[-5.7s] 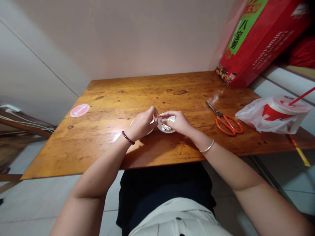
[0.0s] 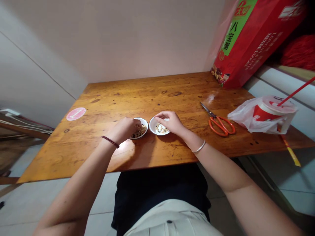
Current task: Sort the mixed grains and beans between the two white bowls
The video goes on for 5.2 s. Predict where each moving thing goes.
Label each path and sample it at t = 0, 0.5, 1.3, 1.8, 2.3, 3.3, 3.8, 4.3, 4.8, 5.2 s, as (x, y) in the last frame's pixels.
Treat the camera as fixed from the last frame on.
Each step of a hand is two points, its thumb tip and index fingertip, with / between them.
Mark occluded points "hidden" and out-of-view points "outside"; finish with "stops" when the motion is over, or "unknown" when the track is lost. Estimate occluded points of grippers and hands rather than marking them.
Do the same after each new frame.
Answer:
left hand: (135, 128)/(140, 129) (138, 126)/(140, 128) (141, 128)/(144, 125) (142, 125)/(142, 126) (149, 124)/(150, 123) (153, 124)/(152, 122) (152, 124)/(152, 123) (151, 123)/(151, 115) (143, 124)/(145, 123) (137, 125)/(139, 125)

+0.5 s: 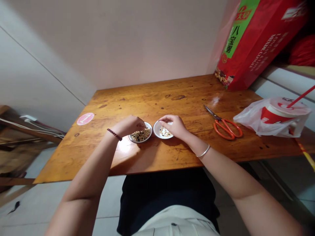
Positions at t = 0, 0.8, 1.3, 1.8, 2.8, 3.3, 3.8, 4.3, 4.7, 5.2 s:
left hand: (143, 129)/(145, 131) (145, 131)/(148, 129) (146, 129)/(146, 130) (154, 128)/(154, 127) (157, 128)/(156, 126) (156, 128)/(156, 127) (155, 127)/(155, 119) (148, 128)/(149, 127) (142, 129)/(143, 128) (140, 128)/(143, 129)

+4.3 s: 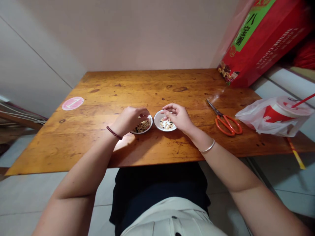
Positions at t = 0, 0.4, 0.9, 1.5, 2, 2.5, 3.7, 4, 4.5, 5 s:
small clear plastic pouch: (162, 115) (162, 117) (161, 117) (161, 118) (160, 118) (161, 118) (160, 117) (160, 117) (159, 118) (155, 121)
left hand: (147, 118)/(149, 117) (140, 120)/(142, 119) (138, 117)/(141, 120) (142, 116)/(137, 119) (142, 128)/(144, 121) (142, 124)/(145, 120) (144, 120)/(144, 122) (142, 119)/(145, 117) (145, 122)/(145, 118) (156, 120)/(150, 117)
right hand: (161, 111)/(163, 110) (163, 112)/(166, 112) (163, 114)/(165, 115) (163, 115)/(165, 116) (162, 115)/(165, 116) (163, 115)/(164, 115) (161, 113)/(162, 114) (161, 113)/(161, 113) (160, 115)/(160, 116) (158, 121)/(157, 121)

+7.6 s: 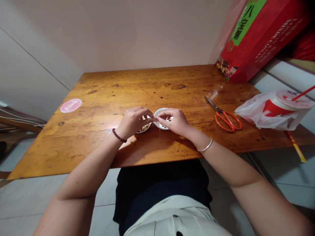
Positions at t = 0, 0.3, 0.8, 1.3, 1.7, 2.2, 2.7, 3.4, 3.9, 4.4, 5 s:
left hand: (157, 120)/(152, 118) (157, 121)/(155, 119) (157, 120)/(154, 115) (154, 117)/(152, 114) (154, 117)/(153, 112) (156, 118)/(153, 112) (156, 118)/(153, 111) (157, 119)/(155, 113) (156, 118)/(156, 115) stops
right hand: (157, 118)/(156, 120) (155, 118)/(155, 118) (157, 113)/(155, 110) (162, 110)/(160, 110) (162, 114)/(159, 114) (160, 113)/(157, 112) (156, 116)/(156, 116) (157, 118)/(156, 119) (158, 119)/(157, 120) (158, 119)/(157, 121) (157, 119)/(156, 119)

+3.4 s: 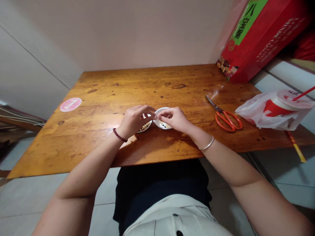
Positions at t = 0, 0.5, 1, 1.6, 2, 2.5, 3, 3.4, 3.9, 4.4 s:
right hand: (157, 117)/(156, 118) (158, 118)/(157, 119) (158, 119)/(157, 120) (157, 118)/(156, 118) (156, 119)/(156, 113) (156, 117)/(156, 113) (157, 114)/(158, 111) stops

